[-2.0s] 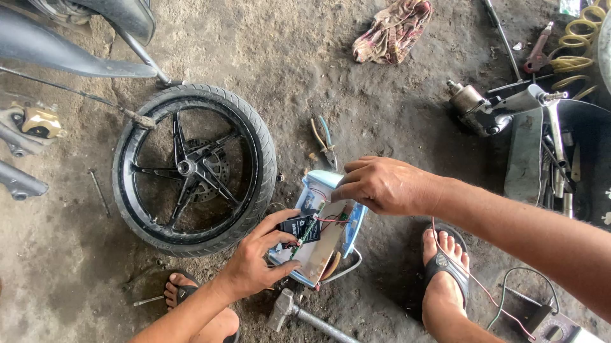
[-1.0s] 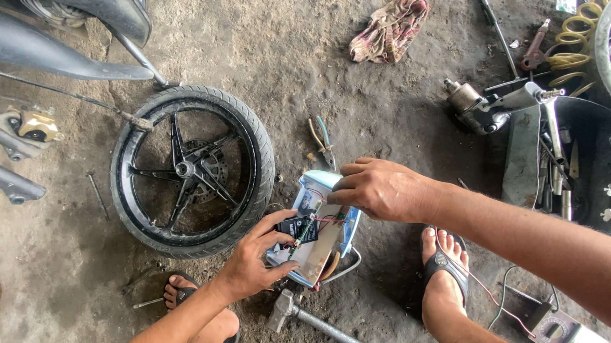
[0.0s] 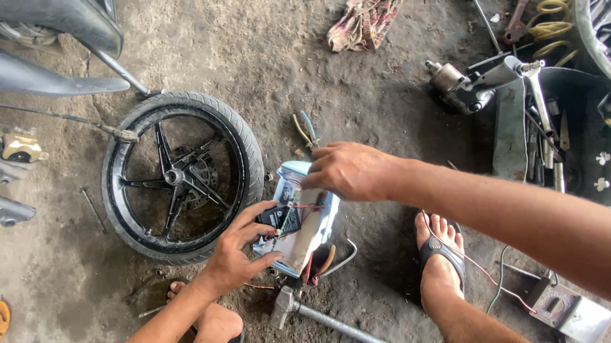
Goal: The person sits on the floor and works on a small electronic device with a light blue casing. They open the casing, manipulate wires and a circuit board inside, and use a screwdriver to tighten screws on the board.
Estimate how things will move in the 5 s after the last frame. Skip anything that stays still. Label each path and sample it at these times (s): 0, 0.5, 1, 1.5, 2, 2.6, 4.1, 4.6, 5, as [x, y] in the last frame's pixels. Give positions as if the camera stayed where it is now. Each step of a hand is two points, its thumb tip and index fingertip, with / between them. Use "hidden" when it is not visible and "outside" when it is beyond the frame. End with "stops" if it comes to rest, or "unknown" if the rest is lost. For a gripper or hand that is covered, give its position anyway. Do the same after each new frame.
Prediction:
light blue casing cover: [327, 217] [330, 217] [332, 217] [331, 217] [330, 217] [332, 217] [326, 217] [317, 239] [318, 236]
test probe with red lead: [470, 261] [481, 263] [482, 263] [482, 263] [481, 262] [483, 261] [481, 258] [478, 269] [475, 268]
left hand: [280, 256]/[276, 239] [280, 250]/[275, 229] [280, 249]/[274, 228] [279, 247]/[275, 227] [277, 249]/[274, 228] [278, 249]/[275, 230] [280, 247]/[272, 227] [288, 250]/[280, 229] [289, 249]/[280, 229]
right hand: [315, 186]/[306, 189] [314, 174]/[305, 178] [313, 178]/[306, 178] [312, 179]/[302, 177] [312, 176]/[304, 178] [313, 178]/[305, 179] [313, 170]/[318, 178] [298, 212]/[306, 215] [298, 207]/[306, 213]

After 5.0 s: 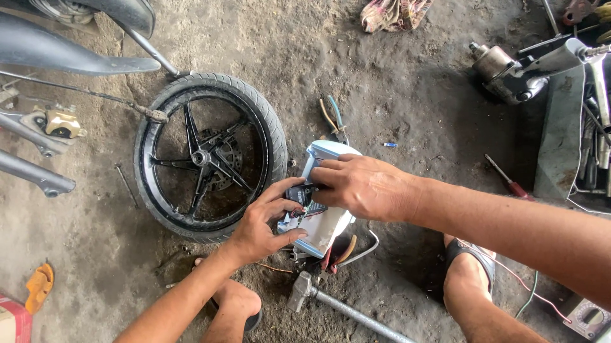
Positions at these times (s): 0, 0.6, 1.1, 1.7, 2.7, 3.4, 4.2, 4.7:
test probe with red lead: [513, 273] [511, 273] [508, 272] [508, 272] [506, 273] [512, 276] [415, 182] [421, 184]
right hand: [321, 192]/[329, 199] [321, 194]/[326, 199] [318, 205]/[326, 201] [319, 198]/[324, 202] [318, 200]/[325, 203] [316, 199]/[323, 199] [322, 191]/[327, 195] [322, 189]/[327, 193]

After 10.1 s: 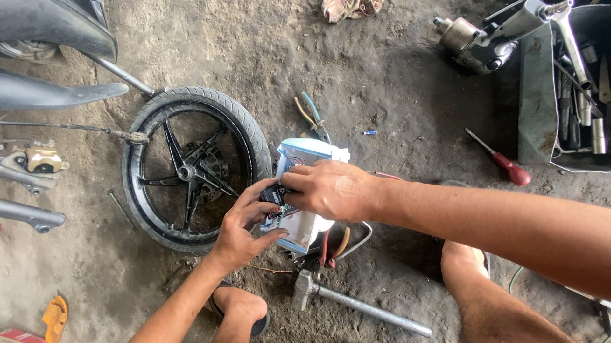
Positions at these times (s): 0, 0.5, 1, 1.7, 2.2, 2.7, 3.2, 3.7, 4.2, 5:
light blue and white device casing: [299, 216] [298, 216] [298, 217] [297, 215] [294, 216] [295, 216] [297, 217] [299, 215] [304, 200] [307, 208]
light blue casing cover: [325, 224] [322, 222] [319, 223] [316, 220] [313, 222] [315, 222] [318, 222] [320, 221] [336, 184] [366, 190]
black rectangular battery: [274, 194] [275, 195] [275, 198] [274, 199] [271, 199] [272, 199] [274, 196] [276, 195] [286, 199] [291, 209]
green circuit board strip: [283, 214] [281, 214] [281, 214] [279, 214] [277, 215] [278, 215] [278, 213] [280, 211] [289, 204] [299, 208]
test probe with red lead: [387, 175] [382, 176] [450, 276] [406, 277] [408, 280] [420, 280] [470, 281] [472, 285] [449, 207] [417, 147]
left hand: [288, 231]/[281, 212] [288, 231]/[281, 211] [288, 236]/[281, 216] [283, 230]/[279, 220] [280, 228]/[277, 224] [281, 228]/[275, 222] [283, 226]/[278, 220] [284, 225]/[278, 219] [287, 233]/[280, 225] [294, 238]/[289, 229]
right hand: [292, 196]/[298, 200] [293, 197]/[302, 200] [291, 206]/[300, 204] [287, 203]/[294, 203] [285, 206]/[291, 204] [285, 204]/[293, 205] [290, 197]/[295, 203] [291, 196]/[290, 203] [430, 113]/[410, 102] [358, 233]/[369, 147]

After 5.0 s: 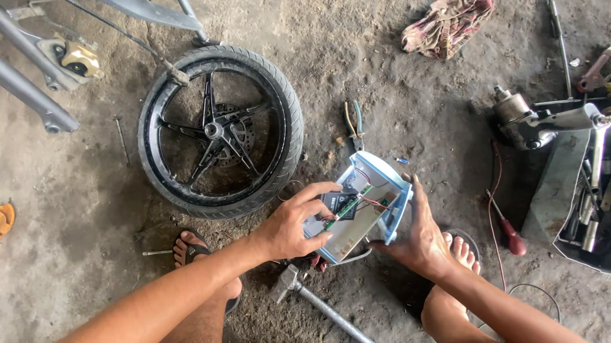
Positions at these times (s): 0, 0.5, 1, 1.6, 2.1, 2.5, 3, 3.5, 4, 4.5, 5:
light blue and white device casing: [355, 210] [351, 208] [353, 208] [351, 210] [350, 209] [351, 206] [348, 203] [346, 203] [354, 193] [357, 192] [357, 200]
light blue casing cover: [397, 213] [393, 237] [397, 231] [404, 231] [399, 226] [398, 225] [398, 223] [397, 219] [393, 214] [392, 218] [383, 219]
black rectangular battery: [338, 205] [339, 204] [338, 204] [334, 201] [335, 197] [334, 198] [330, 178] [324, 173] [328, 192] [331, 196] [333, 212]
green circuit board strip: [347, 207] [345, 209] [348, 206] [347, 216] [347, 217] [345, 215] [342, 212] [341, 212] [353, 179] [355, 182] [355, 185]
left hand: [331, 233]/[330, 223] [330, 231]/[327, 221] [331, 226]/[331, 221] [335, 207]/[329, 194] [337, 207]/[331, 197] [341, 202]/[327, 192] [332, 188]/[319, 172] [333, 189]/[320, 155] [335, 199]/[327, 175] [333, 211]/[332, 166] [345, 227]/[339, 177]
right hand: [373, 249]/[417, 177] [388, 273]/[399, 195] [379, 261]/[395, 187] [386, 264]/[397, 191] [384, 260]/[394, 188] [383, 260]/[392, 188] [380, 262]/[394, 183] [377, 260]/[393, 181] [376, 252]/[394, 178] [375, 258]/[390, 182] [368, 262]/[384, 174]

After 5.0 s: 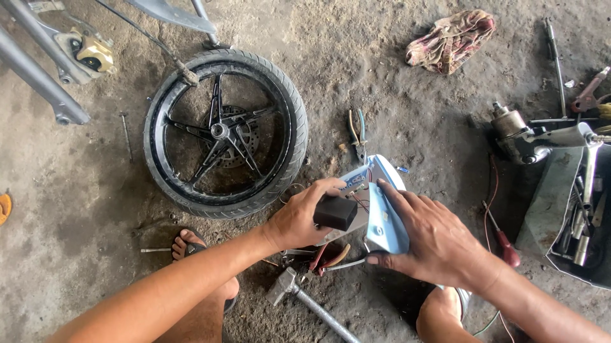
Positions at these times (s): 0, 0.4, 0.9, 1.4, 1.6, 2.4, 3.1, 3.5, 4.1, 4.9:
light blue and white device casing: [359, 202] [360, 207] [364, 208] [363, 209] [365, 209] [347, 212] [343, 211] [342, 207] stops
light blue casing cover: [384, 221] [433, 224] [395, 163] [356, 159] [346, 160] [348, 173] [346, 176] [348, 169] stops
black rectangular battery: [335, 212] [338, 218] [332, 223] [333, 223] [334, 222] [323, 202] [312, 186] [304, 180] [314, 174] [313, 174]
green circuit board strip: [357, 188] [357, 190] [357, 193] [356, 194] [358, 194] [354, 193] [342, 194] [338, 191] [343, 186] [341, 186]
left hand: [347, 228]/[342, 179] [338, 235]/[344, 190] [331, 226]/[347, 195] [333, 224]/[347, 194] [333, 225]/[349, 194] [330, 207]/[336, 180] [323, 193]/[319, 169] [316, 189]/[311, 163] [319, 192]/[323, 137] [321, 191]/[326, 139]
right hand: [368, 263]/[386, 178] [394, 203]/[402, 217] [392, 164]/[392, 164] [368, 153]/[372, 156] [366, 157]/[370, 157] [362, 194]/[358, 180] [368, 194]/[366, 183] [371, 188]/[369, 177] [372, 185]/[372, 175] [373, 181]/[371, 173]

